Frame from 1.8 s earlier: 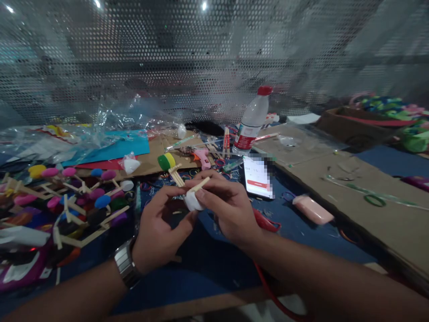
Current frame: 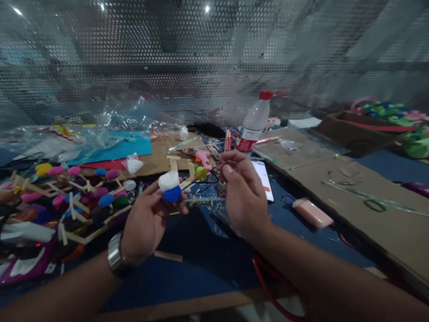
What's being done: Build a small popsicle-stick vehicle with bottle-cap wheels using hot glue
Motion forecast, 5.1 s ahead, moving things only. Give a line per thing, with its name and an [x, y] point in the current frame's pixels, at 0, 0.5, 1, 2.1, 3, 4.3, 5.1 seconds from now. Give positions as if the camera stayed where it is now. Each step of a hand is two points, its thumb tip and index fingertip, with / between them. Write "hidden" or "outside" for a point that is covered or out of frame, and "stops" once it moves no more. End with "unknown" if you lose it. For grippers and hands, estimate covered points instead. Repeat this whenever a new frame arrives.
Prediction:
popsicle-stick vehicle with bottle-cap wheels: [182, 181] [182, 196] [185, 221] [186, 228] stops
plastic packet of peach clay: [313, 214] [313, 214] [313, 214] [313, 213] [187, 127] [190, 172] [195, 169]
left hand: [168, 188]/[179, 184] [157, 184]/[170, 186] [175, 224]/[172, 191] [181, 229]/[175, 192] [200, 134]/[190, 140] [194, 160]/[190, 179] [193, 168]/[180, 187]
right hand: [222, 164]/[219, 157] [197, 203]/[193, 194] [200, 228]/[194, 219] [301, 197]/[293, 203] [189, 124]/[192, 135] [190, 166]/[197, 176] [189, 176]/[201, 185]

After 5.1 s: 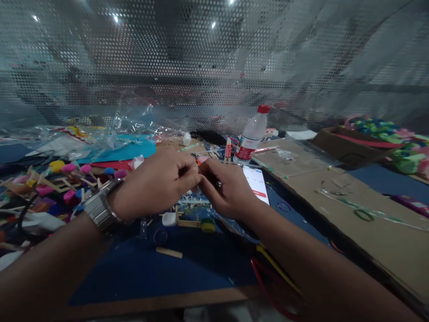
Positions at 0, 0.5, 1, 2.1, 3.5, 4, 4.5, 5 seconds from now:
plastic packet of peach clay: [200, 170] [202, 169] [205, 178] [206, 167] [207, 179] [212, 177] [205, 169] [212, 173]
left hand: [198, 169]/[186, 186] [209, 164]/[200, 182] [209, 166]/[200, 191] [215, 183]/[219, 156] [212, 164]/[209, 166] [213, 164]/[211, 165] [201, 150]/[197, 152] [212, 165]/[213, 176]
right hand: [194, 176]/[204, 184] [200, 174]/[204, 185] [207, 167]/[216, 190] [214, 161]/[221, 179] [216, 163]/[213, 174] [224, 161]/[219, 173] [232, 152]/[221, 172] [222, 161]/[217, 177]

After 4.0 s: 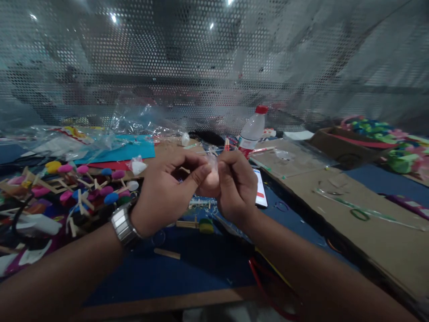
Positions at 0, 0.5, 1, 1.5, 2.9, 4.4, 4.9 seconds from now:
plastic packet of peach clay: [210, 178] [202, 170] [210, 175] [203, 172] [201, 167] [197, 170] [196, 167]
left hand: [211, 165]/[208, 166] [199, 151]/[195, 153] [210, 167]/[211, 178] [189, 160]/[188, 179] [196, 163]/[191, 183] [211, 179]/[214, 157] [195, 170]/[201, 159]
right hand: [221, 162]/[217, 174] [229, 154]/[219, 173] [219, 162]/[215, 178] [219, 162]/[217, 180] [207, 163]/[217, 180] [215, 168]/[211, 169] [202, 170]/[200, 171]

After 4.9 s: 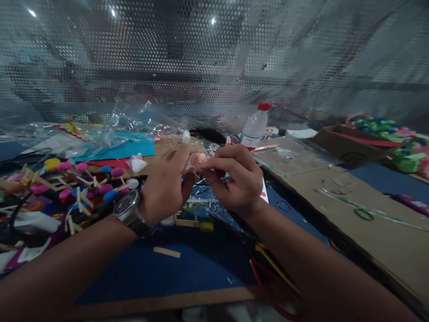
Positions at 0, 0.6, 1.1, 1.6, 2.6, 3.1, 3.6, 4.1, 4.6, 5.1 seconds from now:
plastic packet of peach clay: [196, 165] [193, 167] [191, 168] [189, 168] [182, 163] [188, 167] [190, 161] [192, 156] [197, 162] [201, 160]
small lump of peach clay: hidden hidden hidden hidden [237, 139] [218, 153] [219, 146] [213, 153] hidden hidden
left hand: [195, 168]/[201, 157] [196, 168]/[190, 161] [188, 166]/[186, 160] [185, 166]/[183, 158] [179, 166]/[181, 151] [184, 172]/[183, 159] unknown
right hand: [203, 168]/[200, 169] [201, 172]/[196, 176] [197, 168]/[200, 165] [193, 169]/[195, 164] [225, 139]/[228, 137] [197, 158]/[210, 151] [224, 135]/[220, 146] [211, 144]/[207, 144] [190, 167]/[197, 165] [198, 160]/[208, 166]

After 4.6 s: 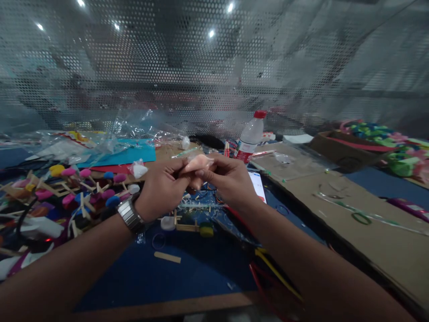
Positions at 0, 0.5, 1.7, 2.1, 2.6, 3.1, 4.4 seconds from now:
small lump of peach clay: hidden hidden [231, 152] [223, 162] [221, 168] stops
left hand: [201, 171]/[201, 178] [202, 164]/[204, 177] [202, 162]/[198, 168] [207, 174]/[193, 166] [202, 172]/[196, 159] [192, 159]/[195, 154] [195, 167]/[196, 179]
right hand: [191, 173]/[197, 170] [199, 166]/[208, 172] [223, 149]/[231, 146] [203, 162]/[210, 164] [200, 164]/[203, 167] [202, 165]/[204, 169] [200, 169]/[205, 177]

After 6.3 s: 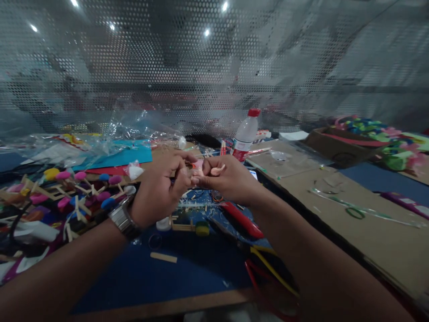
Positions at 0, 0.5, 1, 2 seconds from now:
plastic packet of peach clay: [194, 172] [201, 177] [199, 184] [282, 202]
small lump of peach clay: [217, 170] [225, 162] [224, 168] [318, 187]
left hand: [190, 168]/[184, 183] [215, 210]/[206, 157] [217, 195]/[216, 173] [220, 195]/[214, 166]
right hand: [184, 182]/[207, 181] [196, 169]/[216, 174] [201, 182]/[213, 179] [289, 184]/[290, 197]

